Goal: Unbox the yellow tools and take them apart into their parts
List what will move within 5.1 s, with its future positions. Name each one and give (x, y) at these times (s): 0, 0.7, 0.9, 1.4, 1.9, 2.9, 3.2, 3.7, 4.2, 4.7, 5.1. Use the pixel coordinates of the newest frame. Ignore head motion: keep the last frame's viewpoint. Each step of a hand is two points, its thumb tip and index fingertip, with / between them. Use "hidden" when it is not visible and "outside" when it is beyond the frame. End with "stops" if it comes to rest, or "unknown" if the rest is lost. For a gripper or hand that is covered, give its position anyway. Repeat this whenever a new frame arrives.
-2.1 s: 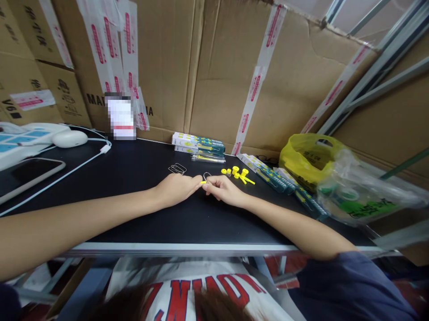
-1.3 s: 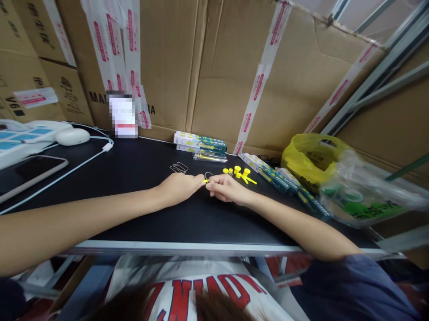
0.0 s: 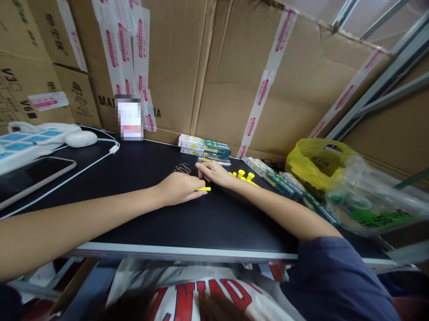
yellow rod with spring: (202, 189) (205, 175) (206, 175) (197, 185) (200, 187) (200, 185) (200, 186) (201, 187) (199, 187) (200, 167) (214, 159)
small yellow cap: hidden (196, 173) (196, 173) (207, 185) (208, 189) (238, 172) (241, 173) hidden hidden hidden hidden
left hand: (204, 191)/(196, 190) (191, 177)/(197, 168) (192, 176)/(193, 173) (200, 186)/(200, 185) (201, 190)/(201, 190) (200, 187)/(200, 186) (200, 187)/(200, 187) (201, 188)/(201, 187) (203, 189)/(197, 188) (198, 174)/(201, 168) (200, 185)/(203, 181)
right hand: (196, 164)/(201, 179) (216, 174)/(218, 182) (216, 174)/(218, 182) (210, 183)/(213, 189) (205, 196)/(209, 188) (235, 174)/(237, 172) (232, 175)/(232, 172) (230, 181)/(229, 176) (208, 193)/(208, 191) (208, 168)/(208, 167) (223, 160)/(223, 160)

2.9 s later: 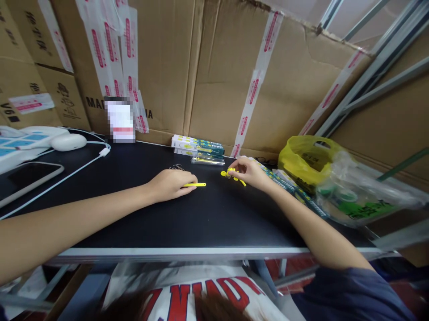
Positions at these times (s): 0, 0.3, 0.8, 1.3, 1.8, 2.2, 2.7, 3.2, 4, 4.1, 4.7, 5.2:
yellow rod with spring: (194, 185) (194, 185) (195, 187) (193, 187) (194, 166) (208, 159) (203, 161) (201, 160) (210, 171) (209, 174) (205, 169) (206, 170)
left hand: (194, 186)/(194, 186) (194, 187)/(194, 186) (195, 188)/(195, 187) (197, 189)/(191, 188) (192, 174)/(195, 168) (194, 184)/(197, 181) (195, 185)/(196, 185) (195, 186)/(198, 184) (199, 169)/(200, 169) (197, 171)/(198, 172) (196, 169)/(195, 168) (194, 171)/(194, 167)
right hand: (229, 172)/(231, 170) (226, 174)/(226, 171) (224, 179)/(223, 175) (202, 192)/(202, 191) (201, 167)/(202, 166) (217, 159)/(217, 159) (211, 162)/(213, 162) (206, 173)/(208, 169) (209, 159)/(211, 156) (207, 160)/(208, 157) (206, 151)/(207, 145) (208, 153)/(207, 144)

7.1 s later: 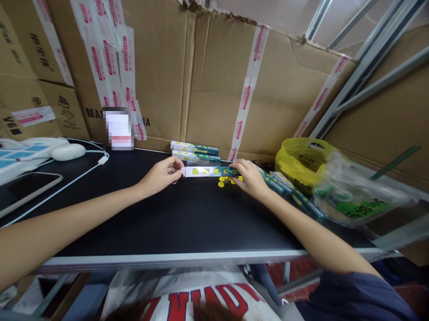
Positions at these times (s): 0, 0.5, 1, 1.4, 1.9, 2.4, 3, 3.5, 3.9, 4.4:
long white and green box: (210, 171) (212, 171) (212, 170) (212, 167) (213, 166) (213, 168) (211, 174) (212, 169) (213, 167) (221, 164)
left hand: (183, 172)/(182, 170) (182, 172)/(182, 169) (182, 167)/(179, 172) (182, 164)/(182, 167) (185, 170)/(183, 173) (187, 174)/(186, 160) (186, 180)/(186, 172) (186, 177)/(186, 165) (183, 171)/(185, 171) (186, 172)/(187, 166)
right hand: (231, 176)/(229, 167) (232, 176)/(229, 167) (232, 176)/(229, 167) (231, 177)/(229, 166) (231, 177)/(229, 167) (230, 178)/(228, 168) (231, 179)/(227, 169) (231, 176)/(227, 164) (232, 176)/(229, 163) (247, 157)/(247, 147)

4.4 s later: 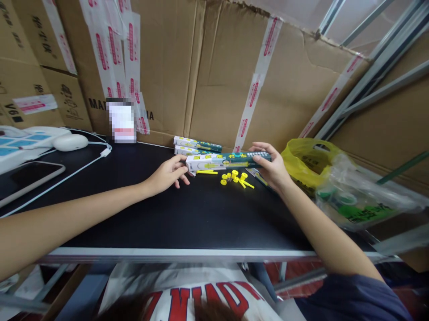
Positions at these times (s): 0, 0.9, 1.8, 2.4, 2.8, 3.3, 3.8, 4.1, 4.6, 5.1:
long white and green box: (227, 161) (227, 149) (221, 137) (216, 165) (213, 167) (214, 167) (217, 165) (216, 165) (216, 165) (262, 147)
yellow spring scale: hidden hidden hidden hidden hidden hidden (180, 148) (174, 146) (176, 145) (171, 136)
left hand: (190, 168)/(191, 162) (195, 175)/(198, 176) (198, 178)/(198, 179) (189, 167)/(190, 169) (182, 158)/(181, 161) (181, 152)/(177, 155) (169, 141)/(166, 145) (159, 136)/(161, 142) (171, 139)/(160, 140) (156, 124)/(146, 128)
right hand: (254, 156)/(254, 145) (266, 114)/(259, 113) (248, 82)/(242, 93) (250, 156)/(246, 156) (237, 173)/(233, 170) (240, 180)/(236, 172) (243, 179)/(239, 171) (242, 178)/(238, 170) (240, 179)/(238, 169) (274, 163)/(281, 157)

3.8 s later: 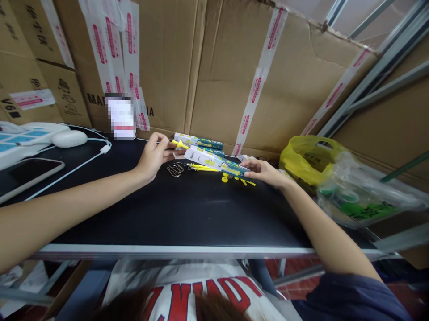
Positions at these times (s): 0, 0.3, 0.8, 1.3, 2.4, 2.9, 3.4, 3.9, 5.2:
long white and green box: (218, 162) (217, 163) (218, 163) (264, 145) (265, 166) (272, 168) stops
yellow spring scale: (181, 145) (175, 143) (177, 142) (172, 132) (194, 163) (197, 161) (204, 168) (203, 183) (200, 179)
left hand: (169, 138)/(166, 141) (160, 132)/(161, 139) (171, 136)/(161, 137) (156, 120)/(146, 124) (182, 145)/(171, 145) (183, 147)/(179, 150) (184, 154)/(177, 164) (203, 203)/(216, 187) (195, 181)/(200, 175)
right hand: (245, 176)/(240, 168) (243, 176)/(240, 168) (242, 177)/(240, 167) (276, 161)/(283, 155) (257, 166)/(259, 163) (212, 180)/(216, 173) (228, 171)/(234, 171) (217, 179)/(221, 181) (215, 181)/(218, 184)

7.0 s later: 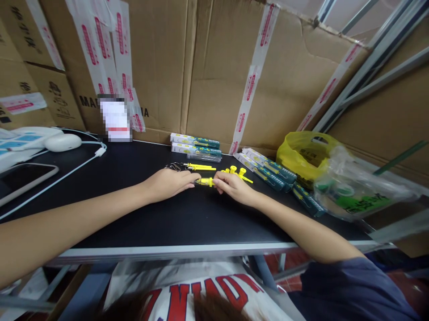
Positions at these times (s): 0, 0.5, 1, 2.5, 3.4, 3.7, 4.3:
right hand: (213, 180)/(217, 189) (214, 189)/(217, 188) (213, 183)/(218, 190) (214, 189)/(217, 189) (213, 186)/(218, 188) (212, 192)/(219, 191) (212, 179)/(216, 192)

